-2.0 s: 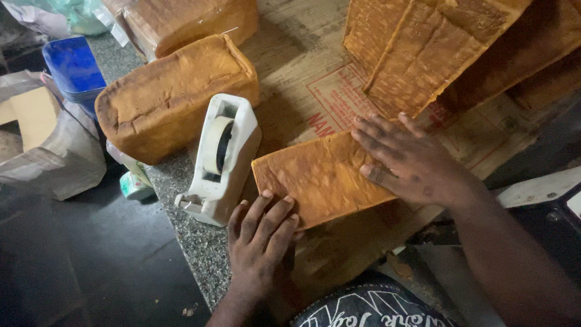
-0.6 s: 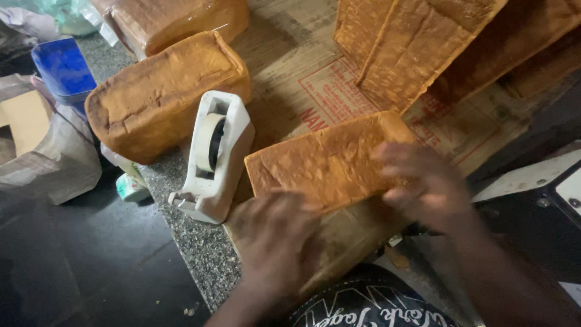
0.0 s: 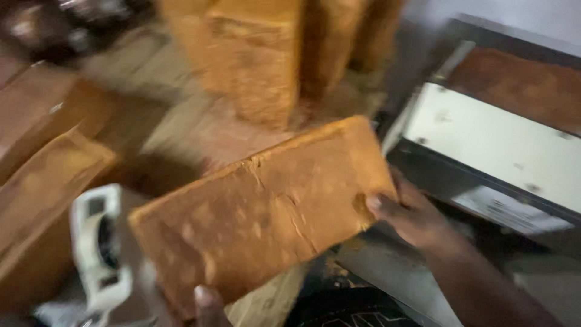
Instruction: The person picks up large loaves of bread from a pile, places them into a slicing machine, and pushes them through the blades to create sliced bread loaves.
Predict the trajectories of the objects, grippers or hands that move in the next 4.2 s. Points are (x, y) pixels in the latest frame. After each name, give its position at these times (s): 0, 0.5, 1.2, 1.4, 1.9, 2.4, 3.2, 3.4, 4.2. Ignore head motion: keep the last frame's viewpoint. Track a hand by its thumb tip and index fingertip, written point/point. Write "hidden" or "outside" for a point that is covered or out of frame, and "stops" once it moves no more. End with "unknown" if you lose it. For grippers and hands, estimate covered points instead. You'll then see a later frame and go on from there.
large golden-brown bread loaf: (265, 213) outside outside outside outside outside hidden hidden hidden
left hand: (207, 279)/(163, 248) (543, 75)/(517, 53) (522, 32)/(506, 20) (527, 30)/(507, 25) (550, 23)/(522, 32) (556, 19)/(519, 31) (532, 96)/(524, 75) (531, 100)/(524, 78) (527, 103)/(513, 78)
right hand: (379, 200)/(357, 172) outside outside outside outside outside (556, 280)/(529, 290) (533, 303)/(480, 295) (511, 280)/(473, 273)

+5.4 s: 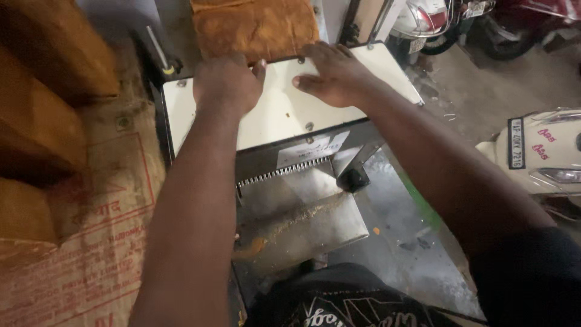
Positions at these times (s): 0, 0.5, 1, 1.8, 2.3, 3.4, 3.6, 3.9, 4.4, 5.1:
bread loaf with dark patch: (256, 32) (263, 25) (270, 35) (270, 37) (276, 38) (274, 44) (275, 45) (272, 47) (277, 48) (272, 44)
left hand: (263, 62)/(241, 71) (268, 43)/(234, 19) (251, 44)/(232, 0) (252, 39)/outside (249, 32)/outside (247, 29)/(224, 14) (247, 30)/(224, 14) (242, 33)/(221, 19) (242, 40)/(226, 25) (240, 40)/(229, 14)
right hand: (297, 83)/(303, 56) (276, 47)/(284, 12) (292, 47)/(295, 13) (291, 39)/outside (302, 30)/(311, 14) (299, 37)/(311, 25) (299, 38)/(311, 25) (299, 40)/(312, 26) (297, 45)/(311, 28) (295, 45)/(309, 21)

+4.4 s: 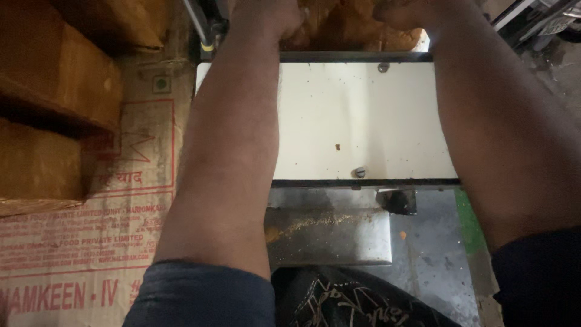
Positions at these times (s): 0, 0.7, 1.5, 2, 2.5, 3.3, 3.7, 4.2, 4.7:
left hand: (301, 13)/outside (298, 13)/outside (305, 9)/(286, 4) (309, 51)/(287, 44) (301, 70)/(273, 68) (309, 201)/(291, 185) (303, 185)/(295, 171) (305, 189)/(295, 175) (301, 184)/(289, 170)

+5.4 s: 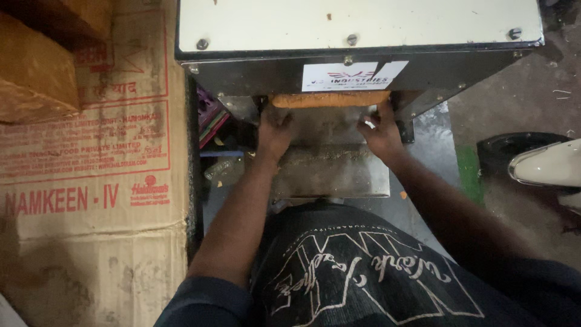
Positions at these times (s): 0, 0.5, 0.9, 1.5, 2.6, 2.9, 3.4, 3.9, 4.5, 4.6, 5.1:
left hand: (292, 119)/(275, 102) (289, 117)/(279, 102) (291, 118)/(281, 105) (290, 118)/(280, 103) (288, 120)/(277, 104) (287, 124)/(277, 110) (292, 122)/(278, 110) (288, 125)/(284, 116) (290, 123)/(285, 110) (291, 123)/(286, 112) (296, 116)/(277, 105)
right hand: (358, 124)/(374, 96) (356, 130)/(368, 102) (360, 132)/(373, 104) (357, 132)/(372, 105) (356, 132)/(372, 107) (355, 130)/(371, 105) (354, 133)/(368, 106) (355, 133)/(369, 105) (359, 132)/(369, 107) (359, 129)/(369, 104) (368, 114)/(377, 102)

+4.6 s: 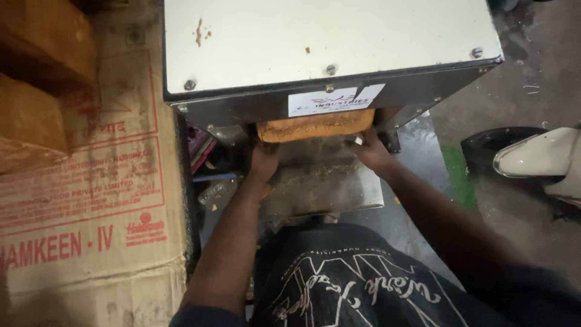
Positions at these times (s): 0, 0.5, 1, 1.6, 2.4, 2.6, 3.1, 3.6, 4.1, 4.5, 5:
left hand: (280, 144)/(274, 133) (283, 138)/(265, 128) (360, 186)/(346, 156) (324, 175)/(304, 162) (281, 135)/(277, 134) (281, 136)/(252, 126) (281, 136)/(256, 133) (281, 137)/(258, 140) (282, 139)/(264, 133) stops
right hand: (346, 144)/(353, 120) (353, 130)/(361, 118) (365, 153)/(372, 134) (359, 147)/(363, 132) (346, 131)/(350, 120) (344, 132)/(347, 124) (343, 134)/(346, 125) (342, 136)/(347, 125) stops

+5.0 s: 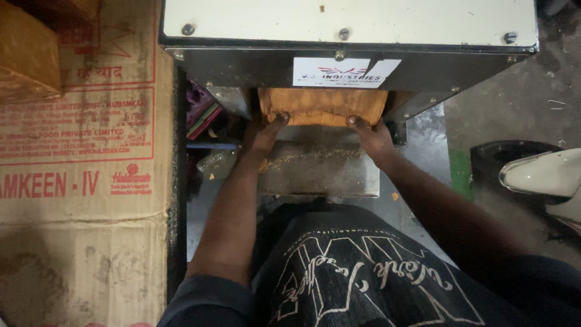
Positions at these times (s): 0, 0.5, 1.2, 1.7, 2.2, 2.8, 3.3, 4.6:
left hand: (288, 112)/(271, 104) (286, 114)/(267, 105) (294, 113)/(269, 102) (292, 117)/(277, 106) (292, 118)/(274, 108) (291, 113)/(276, 106) (293, 105)/(279, 110) (292, 108)/(286, 114)
right hand: (352, 118)/(361, 111) (361, 121)/(363, 104) (361, 115)/(360, 106) (359, 114)/(366, 105) (357, 117)/(365, 106) (357, 118)/(359, 110) (362, 108)/(363, 100) (357, 116)/(364, 103)

